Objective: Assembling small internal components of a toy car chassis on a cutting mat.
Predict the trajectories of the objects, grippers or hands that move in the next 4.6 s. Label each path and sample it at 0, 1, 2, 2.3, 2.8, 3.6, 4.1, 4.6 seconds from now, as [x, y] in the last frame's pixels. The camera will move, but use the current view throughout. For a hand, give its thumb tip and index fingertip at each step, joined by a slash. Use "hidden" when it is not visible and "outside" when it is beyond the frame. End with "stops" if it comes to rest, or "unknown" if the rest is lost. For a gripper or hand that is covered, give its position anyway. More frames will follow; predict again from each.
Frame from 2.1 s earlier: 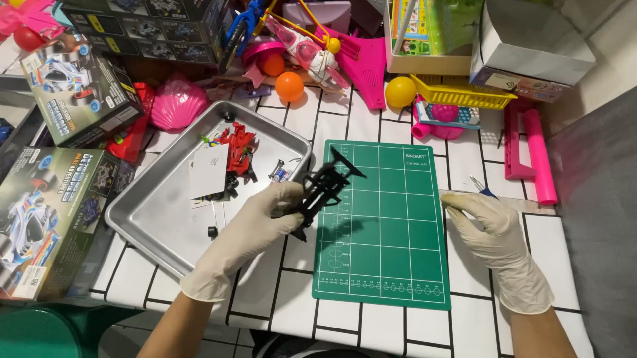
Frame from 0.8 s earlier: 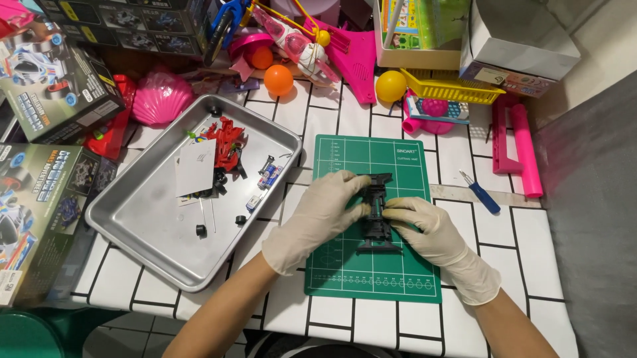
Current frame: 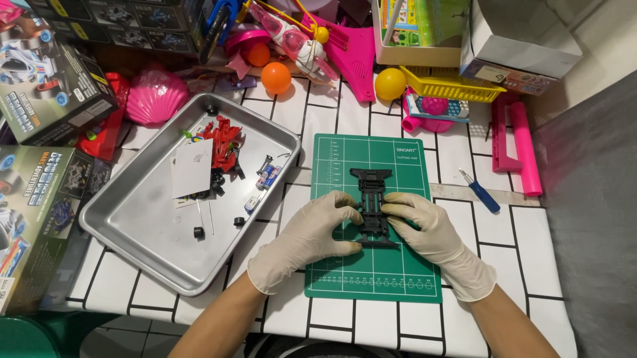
sticker sheet with white back: [192, 169] [192, 169] [192, 169] [192, 169] [192, 169] [147, 166] [156, 173] [139, 175]
left hand: [359, 251]/[357, 225] [360, 248]/[358, 220] [359, 222]/[360, 205] [349, 206]/[353, 188] [246, 173]/[243, 142] [112, 180]/[111, 158] [172, 183]/[163, 155] [226, 177]/[220, 158]
right hand: [388, 214]/[383, 209] [388, 212]/[383, 207] [391, 214]/[387, 202] [393, 213]/[390, 203] [398, 212]/[394, 205] stops

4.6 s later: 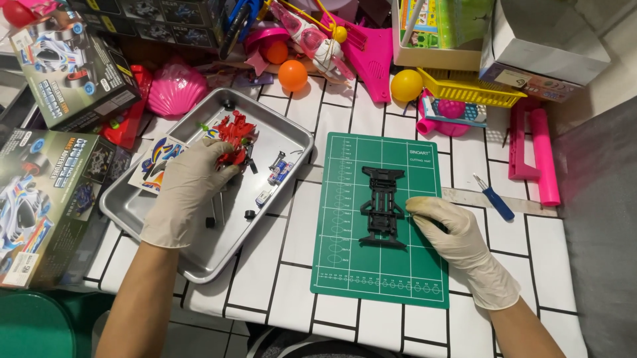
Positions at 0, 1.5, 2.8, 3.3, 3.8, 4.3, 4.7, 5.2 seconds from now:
red toy car body shell: [235, 139] [154, 172] [173, 172] stops
thin metal axle rod: [223, 207] [223, 207] [223, 207] [223, 207] [223, 207] [223, 211] [222, 204] [337, 211]
left hand: [239, 170]/[235, 151] [123, 191]/[127, 185] [168, 182]/[160, 157] [217, 200]/[209, 196] [215, 200]/[211, 192] [216, 202]/[208, 190] [216, 196]/[220, 184] [335, 216]/[338, 204]

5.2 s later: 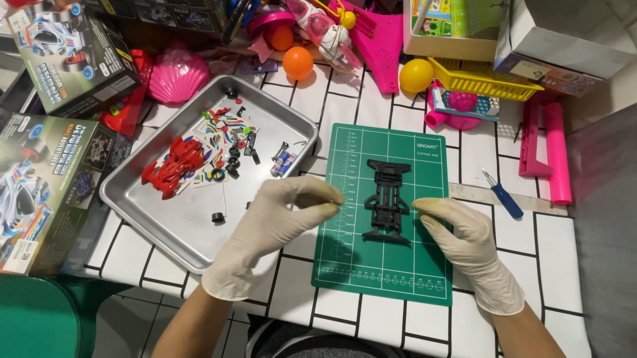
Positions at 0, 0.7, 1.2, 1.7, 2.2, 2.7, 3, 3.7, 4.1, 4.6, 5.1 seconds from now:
thin metal axle rod: [341, 207] [410, 221] [424, 212] [431, 205] [426, 208] [418, 199] [413, 190] [408, 189] [407, 191] [409, 192] [398, 193]
small black wheel: [234, 162] [234, 162] [233, 158] [232, 155] [248, 157] [388, 181] [361, 168] [341, 187] [267, 146] [364, 171] [392, 198]
left hand: [339, 211]/[342, 198] [402, 231]/[408, 219] [239, 162]/[233, 141] [241, 166]/[232, 161] [259, 159]/[254, 148] [397, 188]/[392, 168] [374, 176]/[366, 154] [344, 194]/[344, 185] [270, 146]/[271, 137] [372, 179]/[371, 156] [390, 208]/[392, 185]
right hand: [417, 215]/[414, 206] [410, 227]/[412, 223] [424, 215]/[421, 210] [434, 207]/[429, 201] [428, 207]/[425, 205] [420, 199]/[416, 196] [414, 191]/[410, 189] [412, 191]/[408, 189] [410, 193]/[407, 191] [414, 192]/[408, 190] [405, 203]/[399, 204]

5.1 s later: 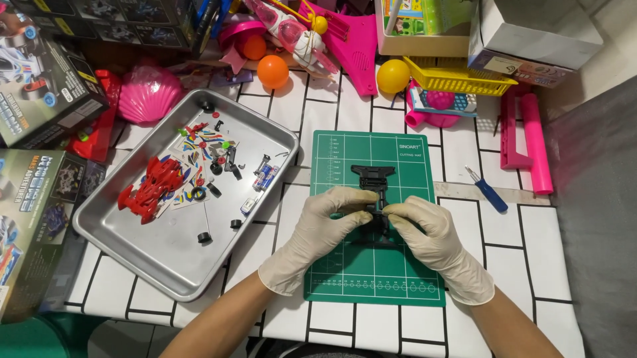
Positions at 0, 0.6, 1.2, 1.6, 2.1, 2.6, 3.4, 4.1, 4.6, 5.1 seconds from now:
thin metal axle rod: [381, 202] [381, 201] [383, 214] [383, 220] [385, 225] [382, 216] [380, 196] [381, 186] stops
small black wheel: [375, 208] [375, 210] [377, 216] [379, 219] [380, 224] [377, 216] [376, 195] [377, 182] stops
left hand: [375, 217]/[374, 193] [375, 219]/[377, 197] [378, 223]/[380, 202] [381, 226]/[383, 209] [383, 228]/[387, 213] [379, 223]/[382, 204] [374, 197]/[377, 178] [374, 184]/[375, 167] [376, 189]/[378, 171] [377, 192]/[378, 175]
right hand: [389, 211]/[384, 212] [387, 213]/[383, 213] [388, 219]/[382, 215] [388, 223]/[380, 221] [393, 227]/[384, 234] [390, 222]/[382, 219] [394, 189]/[388, 189] [387, 181]/[381, 183] [389, 184]/[382, 183] [387, 189]/[382, 191]

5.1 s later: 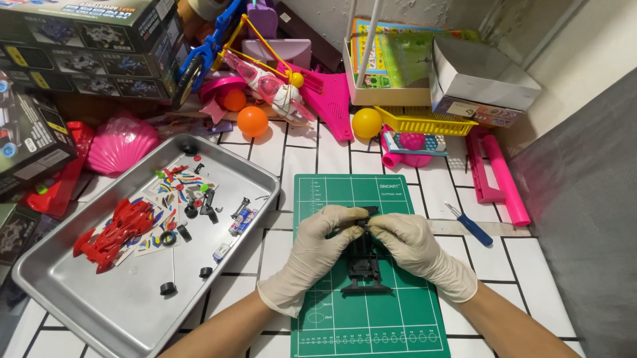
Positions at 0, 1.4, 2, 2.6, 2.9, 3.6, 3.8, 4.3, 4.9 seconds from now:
left hand: [363, 229]/[363, 210] [367, 231]/[366, 214] [364, 231]/[366, 218] [368, 236]/[369, 220] [367, 237]/[369, 223] [363, 234]/[365, 222] [368, 235]/[368, 221] [366, 236]/[365, 220] [362, 228]/[363, 218]

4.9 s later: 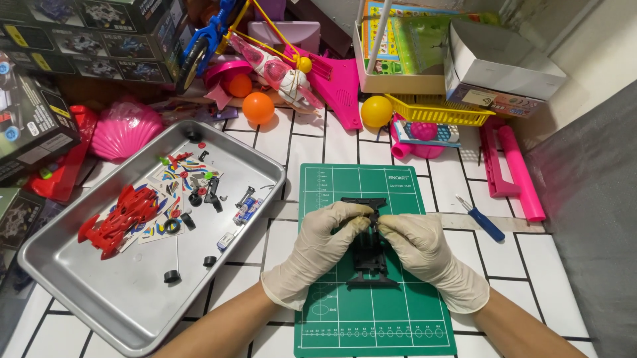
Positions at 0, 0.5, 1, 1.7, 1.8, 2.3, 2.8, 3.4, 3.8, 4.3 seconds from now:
thin metal axle rod: [376, 222] [377, 223] [377, 224] [378, 222] [378, 222] [382, 220] [389, 208] [387, 209] stops
small black wheel: [373, 220] [373, 222] [373, 223] [374, 221] [375, 221] [377, 218] [385, 204] [384, 204] [385, 203] [383, 209]
left hand: [370, 221]/[371, 211] [373, 225]/[374, 211] [370, 226]/[371, 213] [374, 226]/[374, 212] [375, 225]/[374, 210] [370, 219]/[370, 207] [322, 194]/[334, 189] [216, 204]/[225, 195] [216, 209]/[219, 195] [346, 217]/[350, 198]
right hand: [384, 225]/[375, 224] [382, 227]/[378, 226] [384, 229]/[376, 227] [382, 226]/[376, 229] [382, 225]/[375, 229] [377, 217]/[376, 217] [386, 208]/[382, 206] [388, 210]/[384, 206] [388, 210]/[384, 207] [385, 215]/[384, 211]

